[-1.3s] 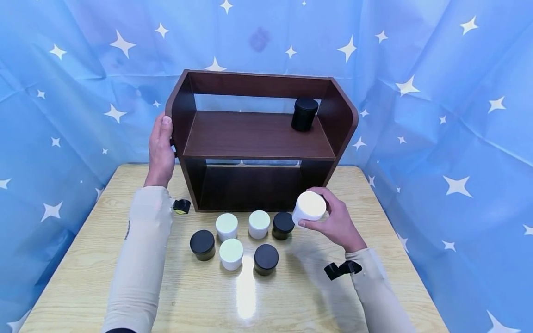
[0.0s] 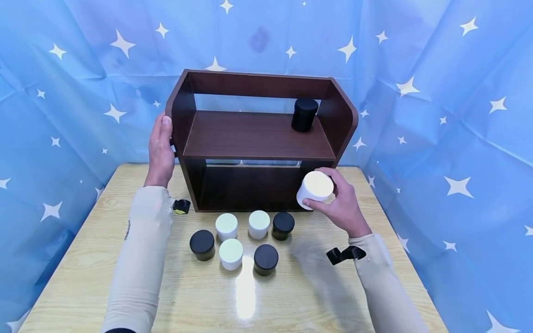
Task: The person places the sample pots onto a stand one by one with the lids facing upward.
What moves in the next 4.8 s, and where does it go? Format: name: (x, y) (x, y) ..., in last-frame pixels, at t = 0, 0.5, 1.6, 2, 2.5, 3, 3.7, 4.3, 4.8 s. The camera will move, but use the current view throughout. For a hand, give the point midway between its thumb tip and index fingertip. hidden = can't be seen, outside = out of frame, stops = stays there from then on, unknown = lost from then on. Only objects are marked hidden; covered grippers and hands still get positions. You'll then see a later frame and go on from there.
white sample pot: (315, 190) (315, 185) (316, 176) (316, 169) (316, 160) (317, 152) (313, 149) (311, 145) (309, 139)
right hand: (317, 186) (317, 182) (318, 171) (319, 165) (319, 155) (320, 147) (316, 143) (315, 138) (313, 132)

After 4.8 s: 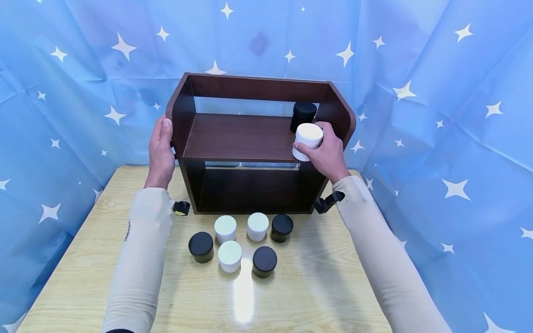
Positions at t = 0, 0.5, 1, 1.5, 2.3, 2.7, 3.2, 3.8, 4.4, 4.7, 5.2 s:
white sample pot: (307, 142) (305, 134) (306, 131) stops
right hand: (312, 135) (313, 130) (314, 128) (314, 127) (315, 125) (317, 124) (317, 124) (321, 129) (315, 152) (314, 166) (302, 192)

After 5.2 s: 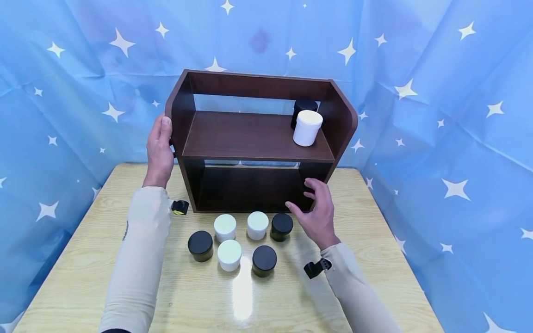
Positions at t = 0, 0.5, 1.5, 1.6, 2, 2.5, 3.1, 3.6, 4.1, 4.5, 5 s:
black sample pot: (281, 227) (281, 227) (282, 226) (282, 226) (283, 227) (283, 227) (285, 227) (284, 220) (285, 210) (284, 203) (285, 189)
right hand: (303, 191) (294, 207) (286, 224) (286, 225) (286, 227) (286, 227) (288, 228) (287, 219) (289, 210) (286, 203) (287, 190)

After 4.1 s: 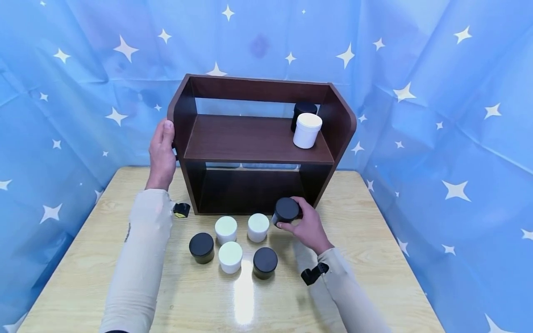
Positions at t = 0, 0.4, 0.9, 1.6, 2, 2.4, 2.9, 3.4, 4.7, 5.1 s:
black sample pot: (286, 212) (284, 204) (285, 190) (288, 170) (290, 160) (291, 153) (288, 147) (287, 142) (278, 132) (276, 130)
right hand: (289, 212) (286, 204) (287, 192) (292, 168) (294, 158) (295, 150) (293, 143) (294, 139) (288, 128) (284, 127)

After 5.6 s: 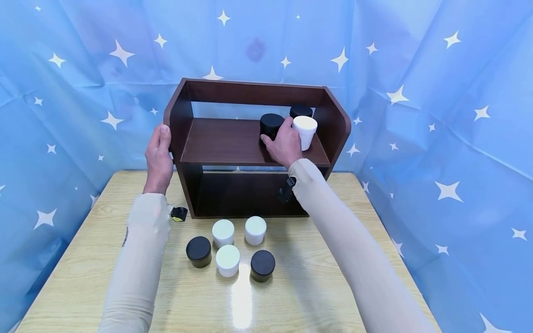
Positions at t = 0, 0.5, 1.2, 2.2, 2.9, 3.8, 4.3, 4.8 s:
right hand: (280, 127) (280, 124) (279, 121) (282, 116) (281, 116) (280, 125) (282, 142) (271, 190)

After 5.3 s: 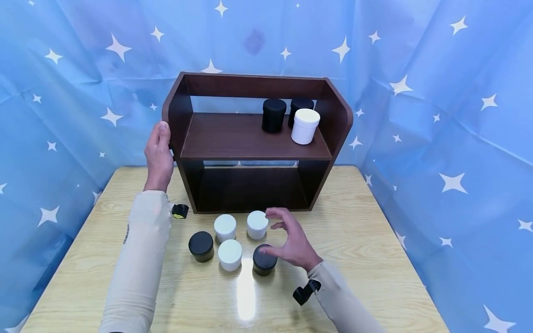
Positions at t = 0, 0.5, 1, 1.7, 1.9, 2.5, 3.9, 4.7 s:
black sample pot: (265, 260) (265, 260) (265, 259) (265, 261) (263, 261) (266, 258) (273, 248) (273, 237)
right hand: (269, 230) (268, 252) (268, 257) (267, 261) (267, 261) (269, 258) (276, 246) (276, 235)

